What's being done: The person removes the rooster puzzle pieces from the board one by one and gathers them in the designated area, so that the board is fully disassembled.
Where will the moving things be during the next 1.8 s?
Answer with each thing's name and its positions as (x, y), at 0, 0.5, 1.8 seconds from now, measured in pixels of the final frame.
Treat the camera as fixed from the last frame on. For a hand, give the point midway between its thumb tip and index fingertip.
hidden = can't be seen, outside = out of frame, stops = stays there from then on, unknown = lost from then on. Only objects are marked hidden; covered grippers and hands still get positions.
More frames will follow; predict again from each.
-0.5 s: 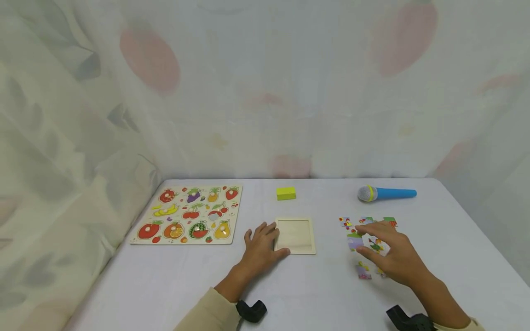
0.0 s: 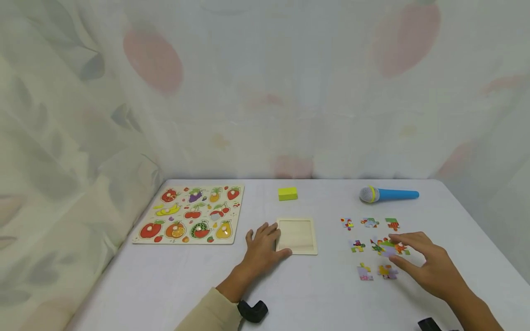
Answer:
purple and green puzzle piece: (388, 248) (406, 256) hidden
right hand: (386, 251) (405, 258) unknown

